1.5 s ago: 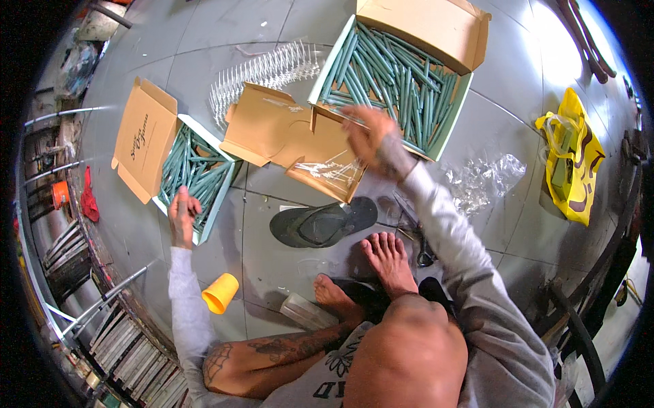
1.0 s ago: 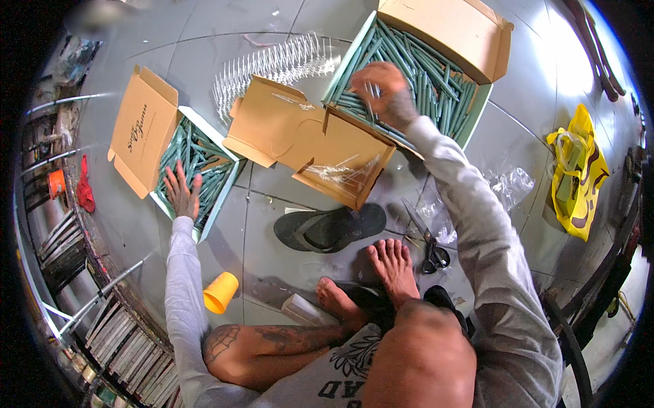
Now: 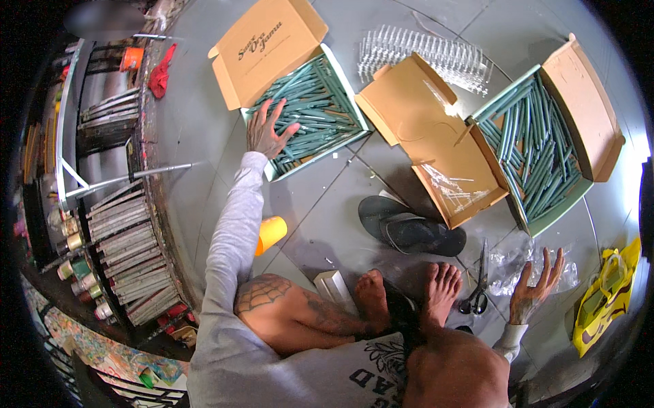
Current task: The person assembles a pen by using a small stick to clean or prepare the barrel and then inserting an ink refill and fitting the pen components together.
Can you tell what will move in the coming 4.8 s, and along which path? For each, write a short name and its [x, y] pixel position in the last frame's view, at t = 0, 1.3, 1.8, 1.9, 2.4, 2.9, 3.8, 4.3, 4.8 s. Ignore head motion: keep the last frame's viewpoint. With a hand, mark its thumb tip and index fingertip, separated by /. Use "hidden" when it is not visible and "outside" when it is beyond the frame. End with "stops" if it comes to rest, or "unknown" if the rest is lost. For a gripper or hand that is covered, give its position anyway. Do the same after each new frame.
clear plastic pen sleeve with white strip: [436, 94] [433, 87] [420, 79] [421, 78] [425, 114] [436, 135] [459, 189] [453, 218] [470, 235]
left hand: [294, 125]/[282, 104] [385, 161]/[397, 153] [384, 147]/[392, 136] [388, 137]/[394, 122] [418, 121]/[416, 106] [420, 117]/[429, 103] [452, 202]/[450, 194] [447, 211]/[445, 214] [463, 249]/[457, 232]
right hand: [534, 264]/[548, 248] [429, 114]/[430, 105] [423, 99]/[427, 93] [425, 101]/[429, 95] [436, 121]/[434, 110] [443, 137]/[447, 132] [456, 215]/[463, 196] [456, 237]/[466, 225] [480, 240]/[470, 234]

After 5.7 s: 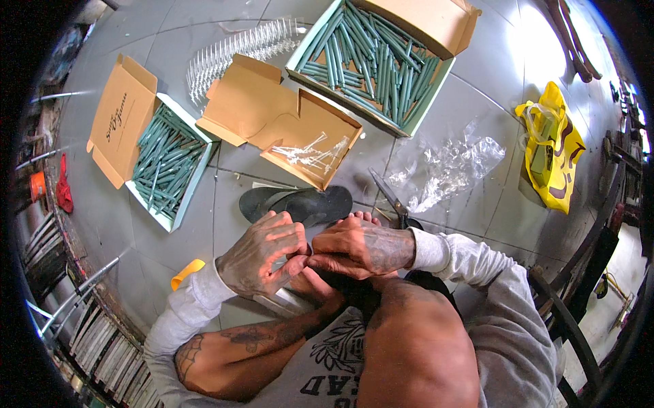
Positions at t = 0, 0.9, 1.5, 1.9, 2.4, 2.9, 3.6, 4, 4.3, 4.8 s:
clear plastic pen sleeve with white strip: [309, 251] [309, 271] [348, 242] [268, 235] [267, 203] [263, 214] [258, 215] [253, 243] [253, 246] [248, 243]
left hand: [301, 265]/[297, 256] [295, 280]/[282, 275] [259, 264]/[255, 251] [296, 239]/[287, 217] [258, 218]/[256, 214] [258, 226]/[254, 222] [253, 229]/[255, 218] [265, 239]/[259, 235] [266, 247]/[258, 243] [261, 243]/[255, 239]
right hand: [325, 274]/[314, 261] [337, 276]/[344, 269] [392, 252]/[395, 249] [314, 231]/[310, 226] [289, 204]/[277, 200] [284, 212]/[271, 209] [288, 225]/[270, 220] [282, 233]/[284, 226] [281, 231]/[285, 235] [290, 245]/[276, 221]

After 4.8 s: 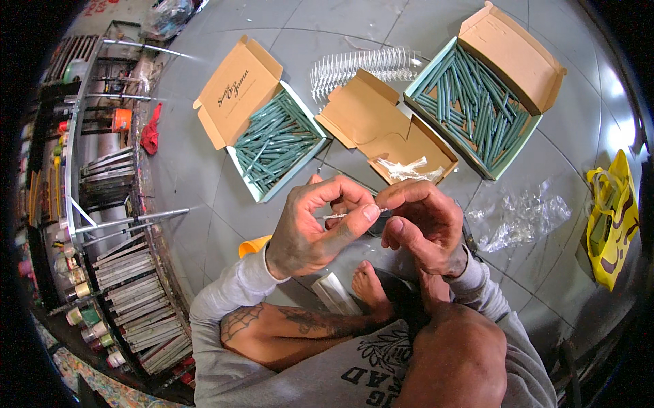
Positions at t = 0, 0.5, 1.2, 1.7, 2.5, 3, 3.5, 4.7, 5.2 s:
clear plastic pen sleeve with white strip: [360, 213] [360, 215] [365, 218] [364, 219] [366, 219] [366, 219] [366, 219] [386, 222] [374, 225]
left hand: [373, 215]/[364, 214] [375, 216]/[367, 215] [377, 219]/[371, 212] [375, 220]/[368, 214] [378, 221]/[370, 215] [380, 221]/[369, 216] [377, 221]/[368, 217] [383, 227]/[379, 223] [380, 228]/[372, 224]
right hand: [393, 224]/[388, 203] [393, 223]/[388, 209] [394, 224]/[393, 209] [397, 224]/[393, 209] [395, 224]/[391, 211] [397, 222]/[392, 212] [398, 224]/[391, 213] stops

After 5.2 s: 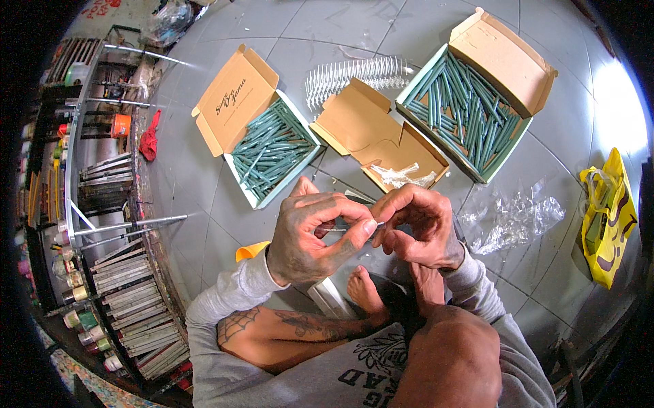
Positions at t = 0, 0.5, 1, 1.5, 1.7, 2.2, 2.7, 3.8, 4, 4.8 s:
clear plastic pen sleeve with white strip: [364, 226] [364, 227] [357, 219] [359, 211] [377, 200] [374, 208] [371, 199] [368, 191] [367, 184] [363, 195]
left hand: [369, 229]/[362, 225] [371, 228]/[363, 224] [362, 219]/[360, 218] [367, 212]/[362, 203] [365, 210]/[364, 197] [367, 224]/[365, 203] [364, 220]/[362, 209] [352, 206]/[355, 205] [346, 204]/[349, 203] [341, 200]/[345, 209]
right hand: [386, 236]/[382, 219] [382, 235]/[383, 221] [387, 225]/[381, 213] [389, 219]/[382, 212] [390, 213]/[384, 204] [383, 214]/[384, 204] [381, 217]/[384, 208] [387, 204]/[383, 205] [389, 200]/[383, 201] [389, 200]/[393, 197]

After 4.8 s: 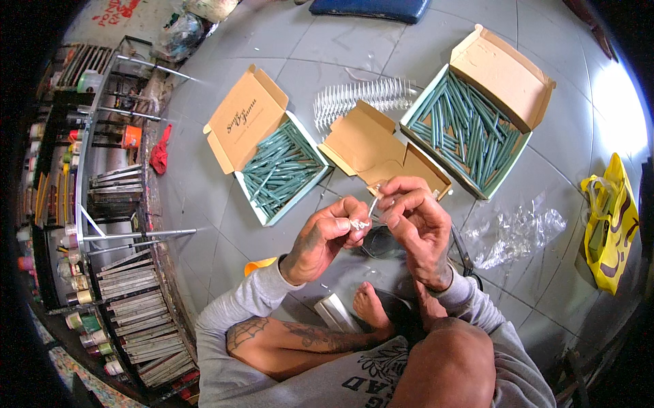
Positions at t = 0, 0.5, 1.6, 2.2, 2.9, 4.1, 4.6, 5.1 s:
clear plastic pen sleeve with white strip: [368, 214] [356, 220] [356, 192] [359, 191] [364, 199] [497, 220] [516, 197] [478, 113]
teal green pen: hidden hidden hidden hidden hidden hidden [414, 127] [371, 131]
left hand: [347, 218]/[351, 227] [339, 220]/[348, 226] [352, 204]/[355, 186] [359, 205]/[356, 201] [356, 211]/[353, 204] [426, 140]/[434, 142] [417, 127]/[425, 115] [337, 151]/[363, 144]
right hand: [392, 218]/[395, 215] [388, 222]/[397, 223] [379, 195]/[391, 196] [374, 197]/[373, 188] [374, 205]/[370, 198] [498, 225]/[495, 223] [515, 209]/[514, 205] [477, 138]/[476, 105]

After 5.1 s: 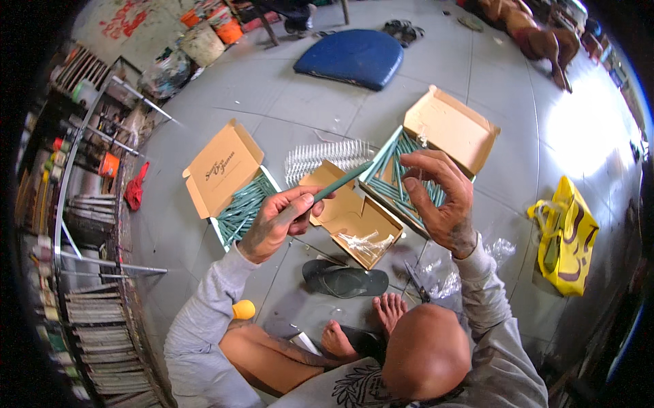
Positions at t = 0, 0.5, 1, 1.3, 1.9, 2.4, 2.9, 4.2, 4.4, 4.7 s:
clear plastic pen sleeve with white strip: [414, 167] [326, 238] [304, 212] [296, 236] [276, 247] [269, 239] [273, 238] [269, 244] [270, 243] [274, 254]
teal green pen: [337, 185] [279, 267] [212, 229] [209, 237] [195, 276] [236, 265] [229, 269] [256, 291] [255, 290] [255, 300]
left hand: [312, 199]/[331, 195] [249, 277]/[271, 255] [155, 259]/[165, 197] [155, 265]/[157, 228] [149, 261]/[157, 231] [257, 254]/[264, 244] [262, 257]/[258, 243] [251, 244]/[272, 237] [251, 242]/[272, 236] [215, 242]/[249, 232]
right hand: [414, 185]/[412, 162] [335, 266]/[332, 250] [311, 221]/[318, 216] [296, 227]/[298, 230] [288, 250]/[282, 246] [287, 233]/[305, 210] [286, 245]/[290, 221] [264, 241]/[270, 242] [266, 241]/[271, 240] [265, 236]/[266, 230]

